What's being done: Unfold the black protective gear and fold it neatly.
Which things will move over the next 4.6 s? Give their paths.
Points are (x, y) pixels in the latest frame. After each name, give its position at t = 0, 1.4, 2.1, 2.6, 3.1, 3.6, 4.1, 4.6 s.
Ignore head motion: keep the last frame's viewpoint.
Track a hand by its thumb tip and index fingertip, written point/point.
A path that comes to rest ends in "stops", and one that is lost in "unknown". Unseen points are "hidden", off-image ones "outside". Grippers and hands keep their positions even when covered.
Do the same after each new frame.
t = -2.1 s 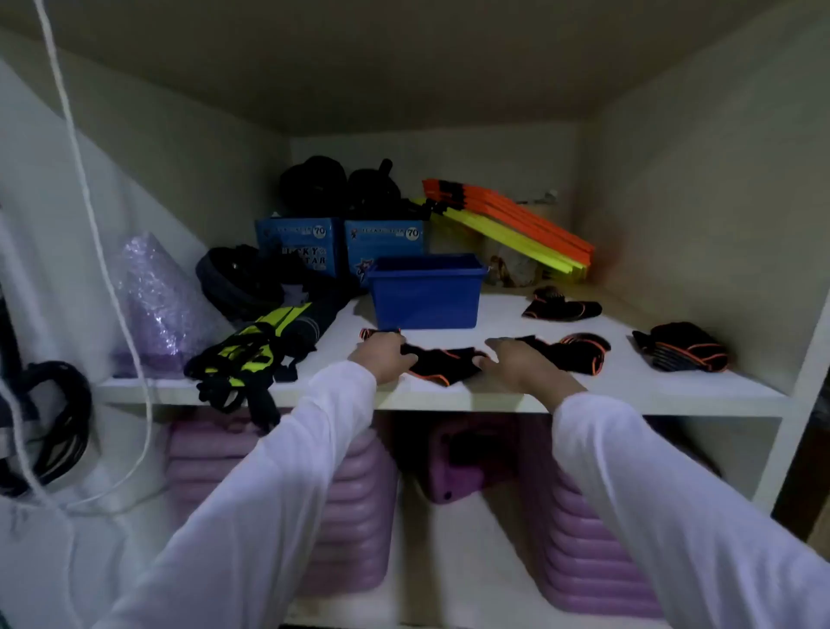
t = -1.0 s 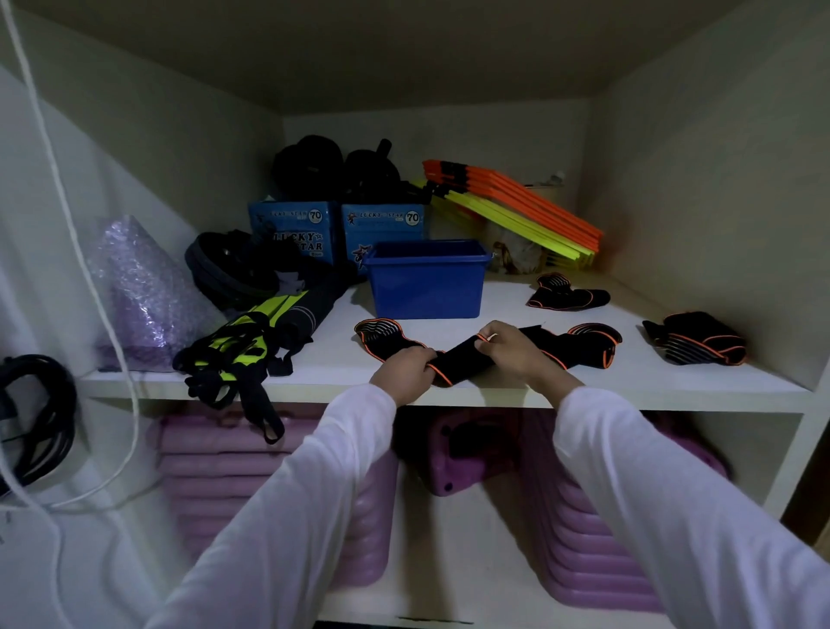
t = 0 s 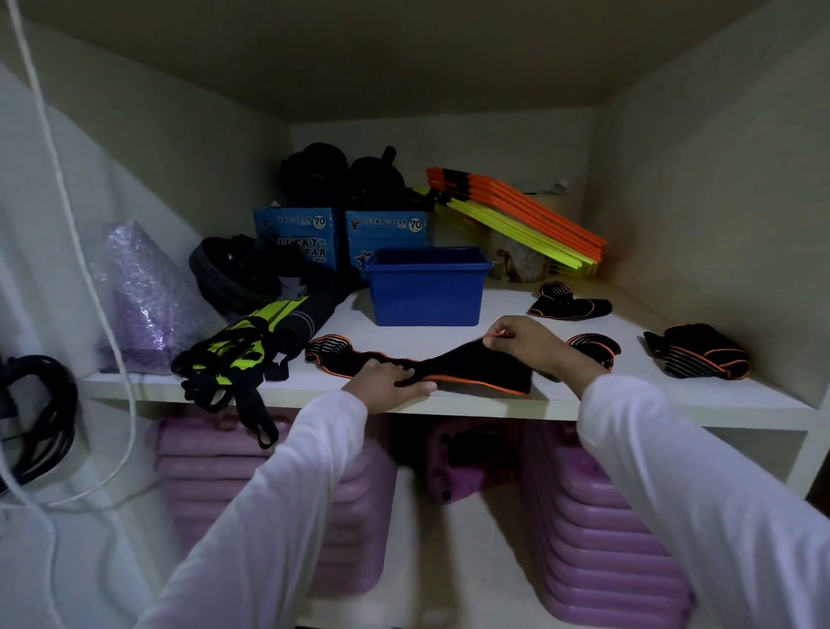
black wrist wrap with orange trim: (434, 368) (422, 359) (406, 348) (406, 344) (408, 335) (409, 335) (418, 335) (418, 335)
black wrist wrap with orange trim: (591, 350) (591, 350) (591, 350) (591, 350) (591, 350) (591, 350) (565, 343) (583, 346)
left hand: (425, 387)/(411, 372) (347, 352)/(349, 345) (330, 351)/(336, 353) (364, 352)/(362, 368) (368, 339)/(368, 344) (372, 341)/(371, 346) (508, 330)/(512, 326) (561, 351)/(556, 342)
right hand: (483, 342)/(487, 344) (504, 360)/(511, 351) (503, 361)/(509, 360) (481, 351)/(487, 363) (479, 338)/(483, 348) (474, 337)/(482, 343) (599, 338)/(612, 334) (596, 349)/(616, 345)

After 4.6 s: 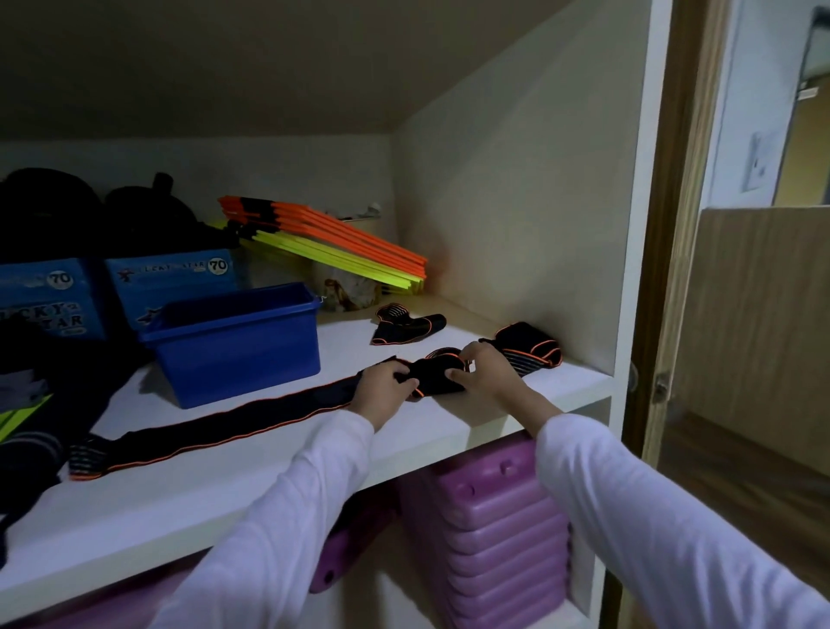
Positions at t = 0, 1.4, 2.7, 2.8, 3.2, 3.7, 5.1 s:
black wrist wrap with orange trim: (434, 372) (459, 351) (336, 408) (313, 419) (260, 433) (250, 479) (259, 462)
left hand: (414, 382)/(407, 373) (442, 360)/(435, 341) (237, 463)/(249, 452) (203, 475)/(212, 466) (79, 455)/(92, 459) (142, 467)/(144, 463) (204, 472)/(175, 445)
right hand: (446, 371)/(461, 361) (458, 327)/(448, 329) (429, 337)/(436, 333) (414, 345)/(425, 336) (393, 365)/(407, 353) (382, 419)/(394, 408) (365, 402)/(373, 399)

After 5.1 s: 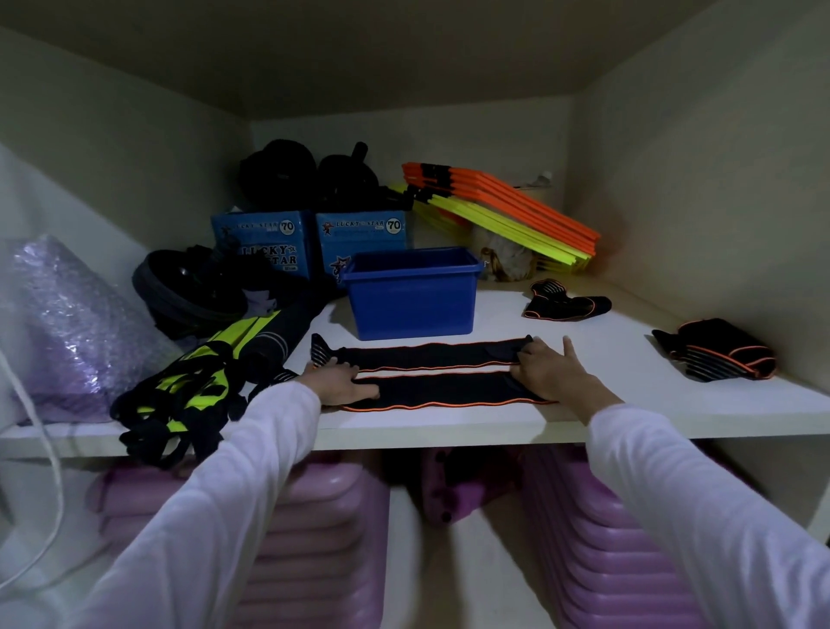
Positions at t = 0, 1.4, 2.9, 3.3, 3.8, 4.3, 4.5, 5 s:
black wrist wrap with orange trim: (425, 355) (425, 355) (425, 355) (425, 355) (425, 355) (444, 342) stops
black wrist wrap with orange trim: (431, 390) (442, 392) (438, 352) (441, 355) (445, 354) (446, 353) (444, 348) (441, 355)
left hand: (376, 392)/(356, 366) (347, 396)/(335, 382) (341, 329)/(324, 312) (342, 332)/(328, 315) (363, 336)/(364, 323) (394, 350)/(381, 352) (393, 349)/(381, 351) (383, 350)/(388, 355)
right hand: (515, 368)/(522, 368) (548, 382)/(568, 376) (533, 336)/(548, 330) (531, 340)/(551, 337) (541, 335)/(552, 336) (529, 341)/(543, 343) (522, 342)/(533, 347) (539, 337)/(549, 335)

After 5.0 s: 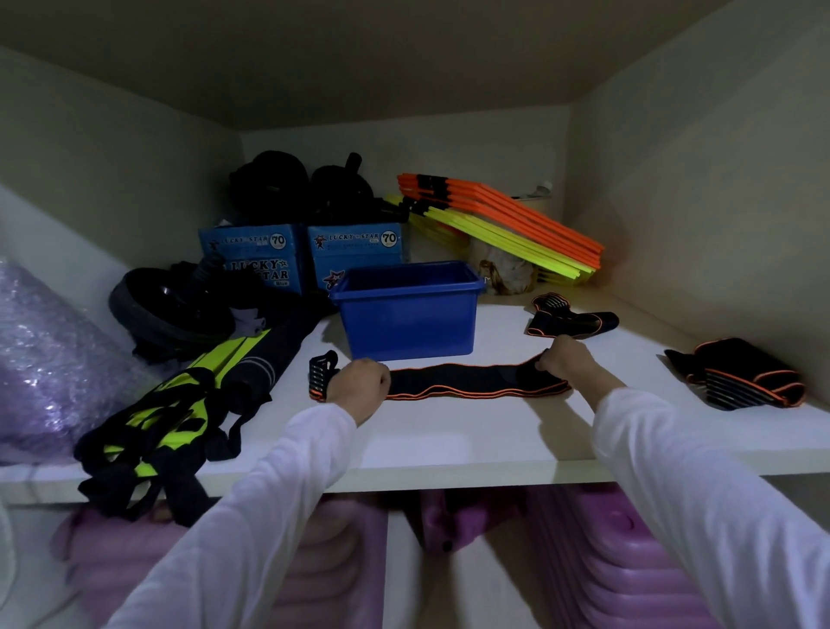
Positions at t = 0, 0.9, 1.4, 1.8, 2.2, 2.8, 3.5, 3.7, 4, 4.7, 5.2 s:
black wrist wrap with orange trim: (441, 388) (593, 417) (611, 412) (549, 401) (541, 404) (542, 401) (540, 404) (535, 402) (530, 398) (537, 401) (542, 411)
black wrist wrap with orange trim: (441, 379) (578, 399) (601, 403) (540, 388) (528, 384) (527, 381) (529, 387) (526, 386) (525, 385) (526, 387) (527, 392)
left hand: (378, 375)/(384, 379) (535, 385)/(513, 381) (548, 363)/(549, 365) (527, 401)/(538, 404) (529, 431)/(535, 422) (520, 433)/(531, 419) (516, 410)/(500, 427) (514, 414)/(495, 427) (513, 418)/(488, 421) (530, 441)/(527, 410) (514, 402)/(508, 409)
right hand: (545, 359)/(556, 356) (709, 417)/(725, 432) (685, 445)/(700, 444) (574, 426)/(608, 430) (542, 421)/(572, 435) (545, 456)/(538, 427) (544, 408)/(554, 421) (540, 412)/(563, 424) (536, 415)/(574, 420) (542, 441)/(536, 406) (544, 407)/(561, 420)

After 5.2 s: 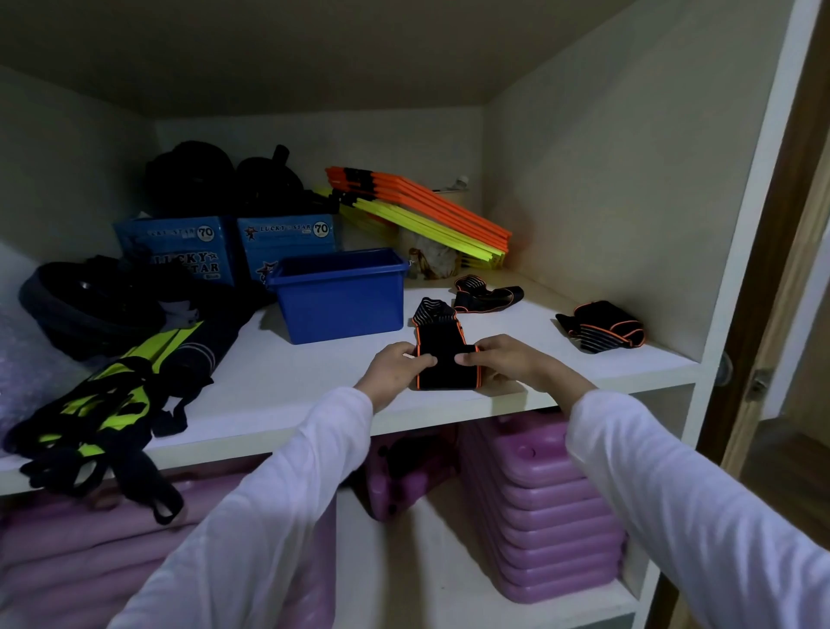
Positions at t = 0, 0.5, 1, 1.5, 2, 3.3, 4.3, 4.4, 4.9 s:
left hand: (434, 360)/(429, 366) (431, 365)/(425, 373) (432, 363)/(420, 361) (429, 375)/(430, 349) (427, 353)/(421, 370) (434, 384)/(429, 348) (429, 344)/(408, 370) (430, 342)/(411, 372) (423, 351)/(420, 370)
right hand: (457, 360)/(470, 369) (452, 356)/(483, 369) (456, 353)/(469, 342) (455, 381)/(448, 353) (461, 353)/(465, 360) (452, 379)/(452, 351) (447, 340)/(471, 356) (449, 339)/(468, 331) (441, 378)/(430, 347)

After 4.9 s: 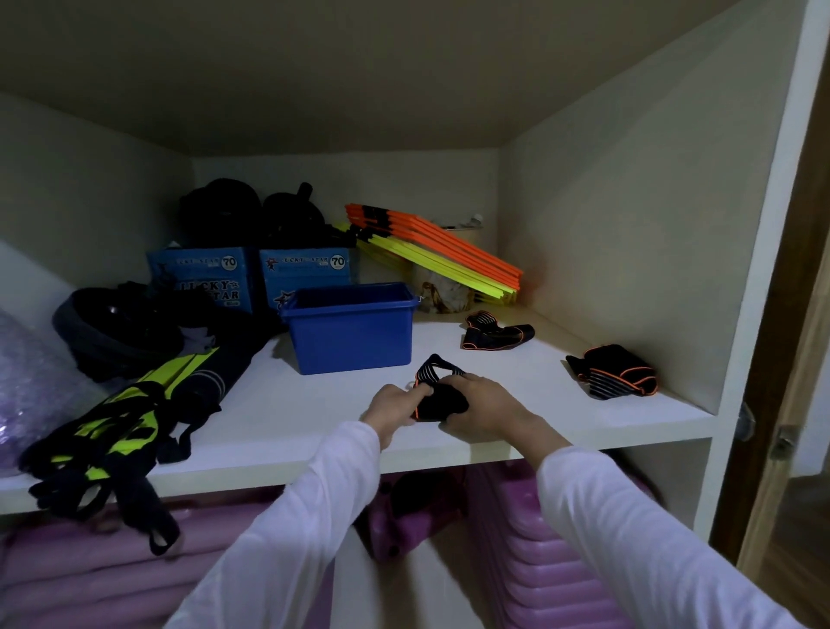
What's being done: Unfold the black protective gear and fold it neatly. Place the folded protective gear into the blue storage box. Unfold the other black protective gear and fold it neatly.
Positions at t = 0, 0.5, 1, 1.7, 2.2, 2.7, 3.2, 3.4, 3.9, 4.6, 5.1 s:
black wrist wrap with orange trim: (440, 396) (441, 397) (413, 353) (340, 278) hidden hidden hidden hidden hidden hidden hidden
black wrist wrap with orange trim: (440, 396) (441, 397) (413, 353) (340, 278) hidden hidden hidden hidden hidden hidden hidden
black wrist wrap with orange trim: (494, 335) (494, 335) (494, 335) (494, 335) (494, 335) (494, 335) (494, 335) (494, 335) (494, 335) (495, 337) (492, 353)
left hand: (427, 390)/(424, 408) (437, 426)/(414, 387) (400, 352)/(408, 339) (315, 261)/(318, 267) (291, 303)/(290, 306) (290, 304)/(293, 301) (292, 304)/(295, 302) (293, 302)/(294, 305) (444, 287)/(454, 287) (475, 367)/(470, 360) (466, 364)/(463, 352)
right hand: (444, 419)/(436, 386) (447, 404)/(441, 399) (410, 332)/(414, 334) (337, 267)/(340, 269) (321, 318)/(331, 323) (329, 323)/(334, 335) (342, 321)/(349, 319) (339, 309)/(350, 313) (482, 308)/(491, 317) (493, 355)/(497, 355) (473, 367)/(488, 376)

